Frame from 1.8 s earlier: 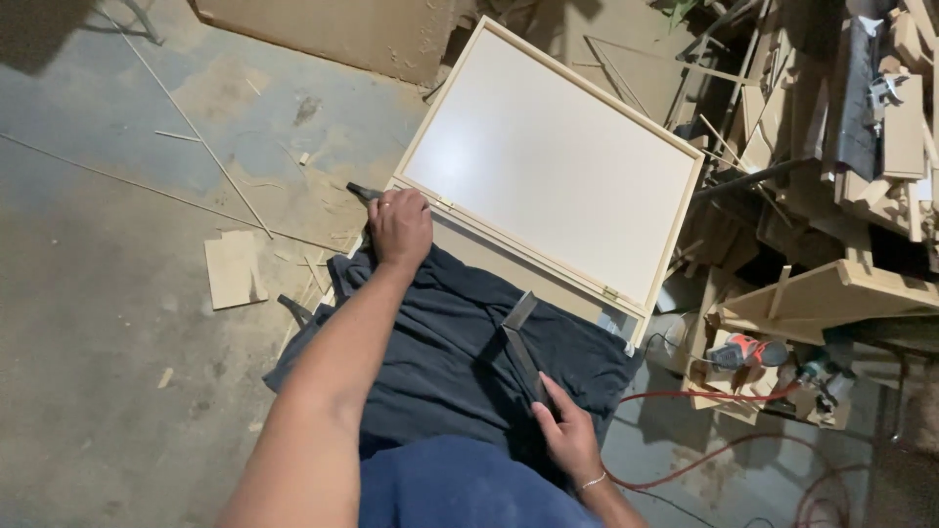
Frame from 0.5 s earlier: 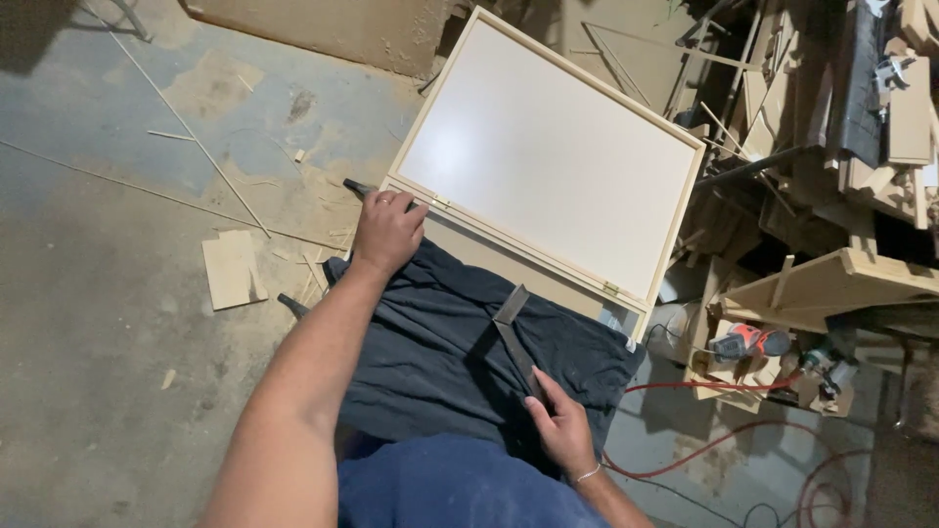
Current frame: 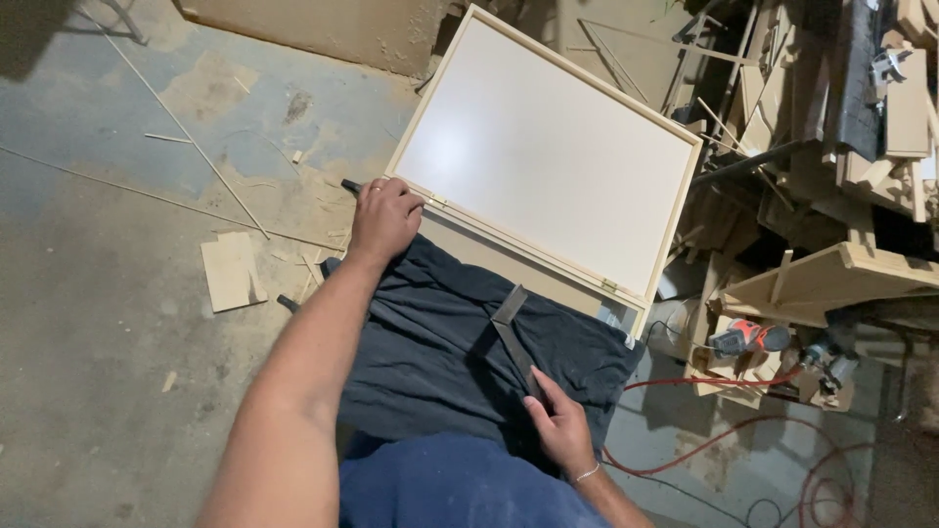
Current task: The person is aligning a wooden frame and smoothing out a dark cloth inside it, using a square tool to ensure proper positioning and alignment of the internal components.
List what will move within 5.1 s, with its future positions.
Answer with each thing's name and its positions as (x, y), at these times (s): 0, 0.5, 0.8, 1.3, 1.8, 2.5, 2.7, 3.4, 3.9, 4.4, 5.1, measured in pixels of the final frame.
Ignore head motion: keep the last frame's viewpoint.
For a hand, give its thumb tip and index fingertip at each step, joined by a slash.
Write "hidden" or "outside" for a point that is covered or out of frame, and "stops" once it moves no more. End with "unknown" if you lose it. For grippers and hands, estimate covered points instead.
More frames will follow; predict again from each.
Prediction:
metal try square: (511, 339) (461, 311) (423, 273) (406, 278) (414, 269) (420, 271) (418, 275) (413, 277) (416, 273) stops
right hand: (528, 400)/(534, 369) (500, 362)/(499, 326) (471, 311)/(462, 280) (459, 308)/(445, 279) (463, 304)/(449, 277) stops

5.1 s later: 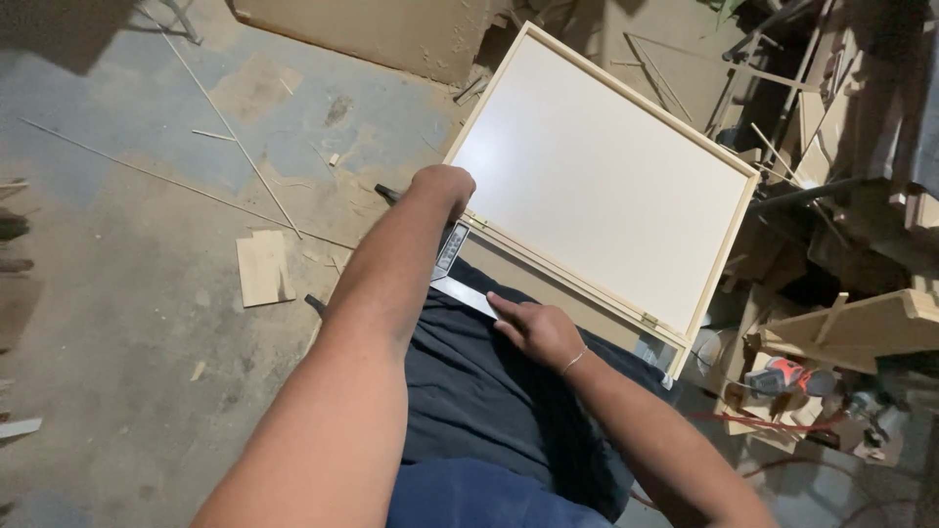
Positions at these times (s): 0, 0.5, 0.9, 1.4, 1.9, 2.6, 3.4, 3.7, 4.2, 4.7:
metal try square: (453, 287) (452, 290) (456, 285) (457, 287) (457, 357) (504, 220) (483, 224) stops
left hand: (453, 218)/(460, 211) (453, 217)/(458, 210) (454, 217)/(458, 212) (457, 218)/(460, 213) (463, 221)/(462, 209) (444, 241)/(444, 198) stops
right hand: (497, 325)/(488, 298) (497, 326)/(484, 297) (502, 320)/(491, 293) (500, 322)/(489, 295) (505, 397)/(495, 365) (538, 291)/(537, 265) (527, 287)/(524, 266) stops

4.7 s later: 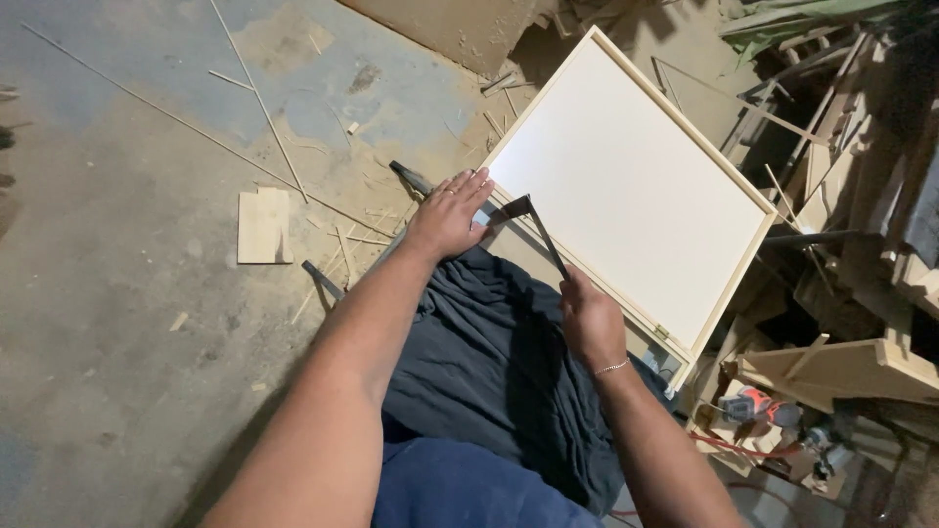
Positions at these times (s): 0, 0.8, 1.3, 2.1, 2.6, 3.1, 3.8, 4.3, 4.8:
metal try square: (534, 219) (579, 226) (548, 231) (540, 222) (532, 225) (533, 222) (528, 223) (532, 223) (665, 306)
left hand: (475, 229)/(492, 185) (487, 236)/(502, 206) (489, 231)/(499, 195) (507, 209)/(480, 196) (508, 208)/(482, 198) (505, 207)/(481, 198) (506, 207)/(482, 197) (507, 208)/(482, 199) (503, 209)/(465, 182)
right hand: (564, 289)/(564, 267) (584, 302)/(584, 280) (567, 309)/(572, 266) (571, 288)/(571, 271) (572, 287)/(567, 270) (572, 288)/(568, 267) (566, 288)/(563, 268) (569, 290)/(565, 268) (650, 388)/(643, 375)

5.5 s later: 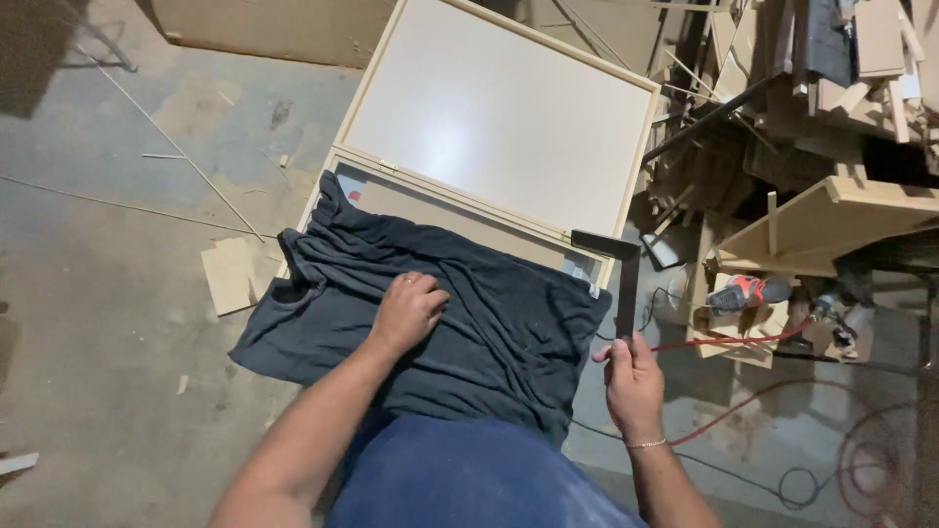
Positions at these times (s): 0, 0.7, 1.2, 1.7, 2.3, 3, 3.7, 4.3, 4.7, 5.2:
metal try square: (629, 271) (681, 317) (694, 339) (667, 320) (653, 315) (615, 311) (590, 314) (583, 318) (578, 318) (572, 308)
left hand: (440, 307)/(443, 297) (487, 288)/(487, 289) (553, 248)/(547, 251) (569, 251)/(567, 246) (573, 272)/(572, 252) (569, 260)/(574, 250) (569, 255)/(576, 248) (563, 254)/(571, 251) (564, 253)/(567, 252) (569, 243)/(568, 251)
right hand: (620, 341)/(601, 354) (676, 384)/(654, 398) (687, 404)/(670, 409) (670, 387)/(659, 374) (663, 378)/(653, 359) (655, 352)/(653, 330) (638, 351)/(631, 326) (631, 355)/(624, 329) (626, 353)/(618, 328) (617, 342)/(607, 316)

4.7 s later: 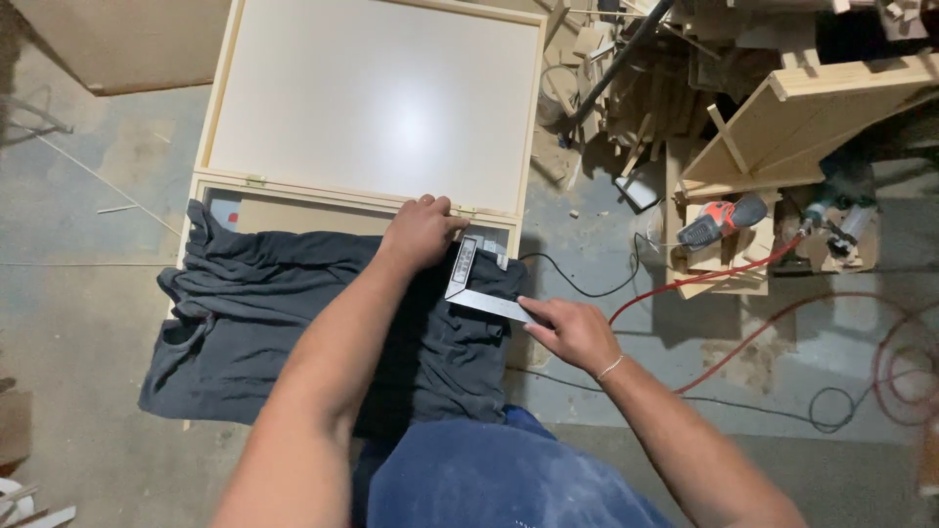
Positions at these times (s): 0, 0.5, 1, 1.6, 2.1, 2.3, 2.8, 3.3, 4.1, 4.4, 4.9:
left hand: (455, 230)/(463, 228) (458, 219)/(463, 227) (463, 209)/(467, 213) (465, 216)/(467, 207) (466, 217)/(469, 207) (466, 216)/(469, 206) (468, 217)/(472, 208) (470, 215)/(473, 207) (468, 214)/(473, 206) (456, 208)/(453, 203) (436, 222)/(426, 194)
right hand: (529, 327)/(519, 301) (521, 316)/(505, 290) (524, 320)/(507, 294) (522, 320)/(509, 298) (526, 314)/(510, 290) stops

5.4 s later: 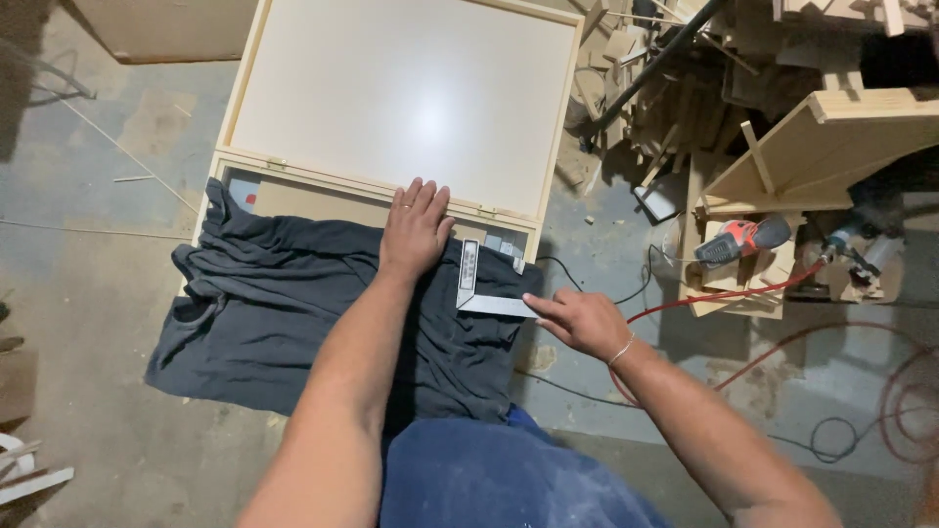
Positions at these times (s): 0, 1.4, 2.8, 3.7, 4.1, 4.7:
metal try square: (481, 304) (494, 282) (483, 294) (541, 318) (539, 331) (413, 363)
left hand: (455, 220)/(447, 191) (456, 219)/(447, 190) (456, 219)/(447, 190) (452, 255)/(445, 226) (384, 441)/(391, 389) (372, 441)/(376, 406)
right hand: (541, 321)/(525, 298) (548, 309)/(535, 286) (545, 313)/(527, 289) (535, 367)/(535, 381) (522, 385)/(521, 372) (462, 398)/(492, 373)

